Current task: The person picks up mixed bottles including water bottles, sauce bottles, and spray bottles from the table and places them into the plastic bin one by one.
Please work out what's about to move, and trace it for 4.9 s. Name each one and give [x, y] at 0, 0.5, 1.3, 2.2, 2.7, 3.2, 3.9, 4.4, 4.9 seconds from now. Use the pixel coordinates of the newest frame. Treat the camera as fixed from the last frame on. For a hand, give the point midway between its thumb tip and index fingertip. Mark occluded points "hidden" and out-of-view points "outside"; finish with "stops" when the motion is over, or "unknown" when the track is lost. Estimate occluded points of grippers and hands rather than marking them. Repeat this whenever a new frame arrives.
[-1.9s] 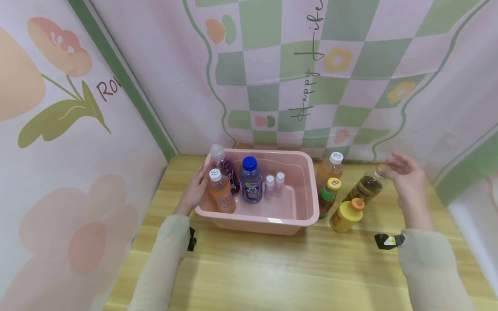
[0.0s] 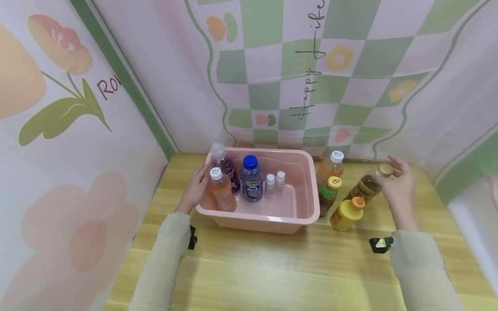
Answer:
brown tea bottle with gold cap: [366, 187] [370, 186] [389, 165] [370, 154] [335, 156] [301, 167] [271, 183] [257, 192] [248, 194]
right hand: [391, 165] [397, 162] [429, 131] [409, 112] [362, 116] [319, 131] [279, 156] [263, 168] [255, 174]

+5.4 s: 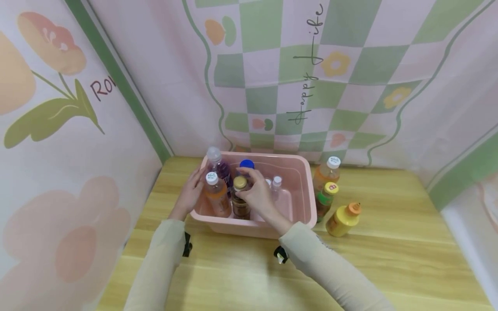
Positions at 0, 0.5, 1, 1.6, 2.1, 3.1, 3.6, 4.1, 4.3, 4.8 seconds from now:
right hand: [247, 181] [245, 183] [243, 184] [246, 185] [261, 182] [325, 148] [348, 149] [346, 156] stops

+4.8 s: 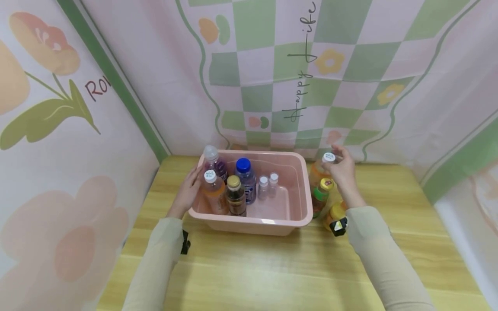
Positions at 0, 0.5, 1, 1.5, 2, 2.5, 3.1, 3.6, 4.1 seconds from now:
orange drink bottle with white cap: [320, 172] [323, 170] [329, 161] [334, 152] [331, 147] [313, 155] [284, 173] [267, 191] [262, 196]
right hand: [339, 155] [343, 153] [353, 138] [358, 122] [354, 116] [331, 123] [297, 142] [276, 162] [273, 172]

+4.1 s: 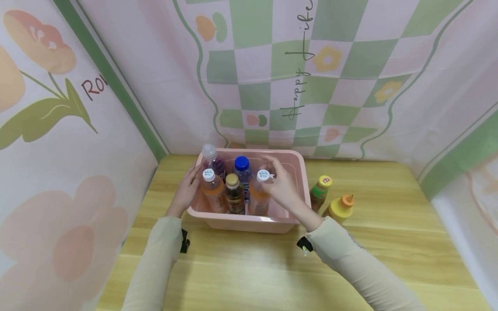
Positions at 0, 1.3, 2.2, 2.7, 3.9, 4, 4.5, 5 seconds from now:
right hand: [272, 170] [265, 177] [266, 177] [279, 171] [328, 170] [329, 171] [330, 175] [332, 175]

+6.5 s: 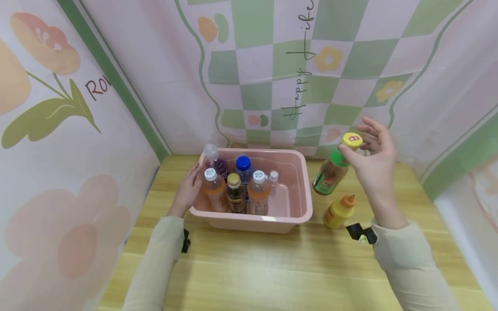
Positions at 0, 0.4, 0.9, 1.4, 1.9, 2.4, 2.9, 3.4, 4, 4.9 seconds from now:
green-labeled sauce bottle with yellow cap: [334, 168] [321, 163] [299, 171] [285, 181] [284, 186] stops
right hand: [361, 132] [349, 126] [316, 140] [298, 154] [293, 163] [294, 165] [296, 165] [296, 166] [297, 166] [337, 167]

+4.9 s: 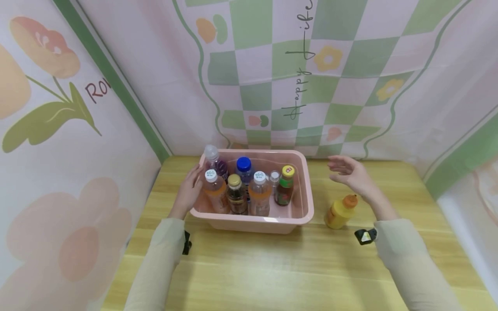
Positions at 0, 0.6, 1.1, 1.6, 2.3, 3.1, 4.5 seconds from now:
yellow squeeze bottle with orange cap: [340, 213] [340, 213] [340, 213] [342, 211] [337, 208] [345, 190] [298, 176]
right hand: [338, 167] [350, 180] [353, 193] [354, 196] [355, 189] [369, 170] [317, 157]

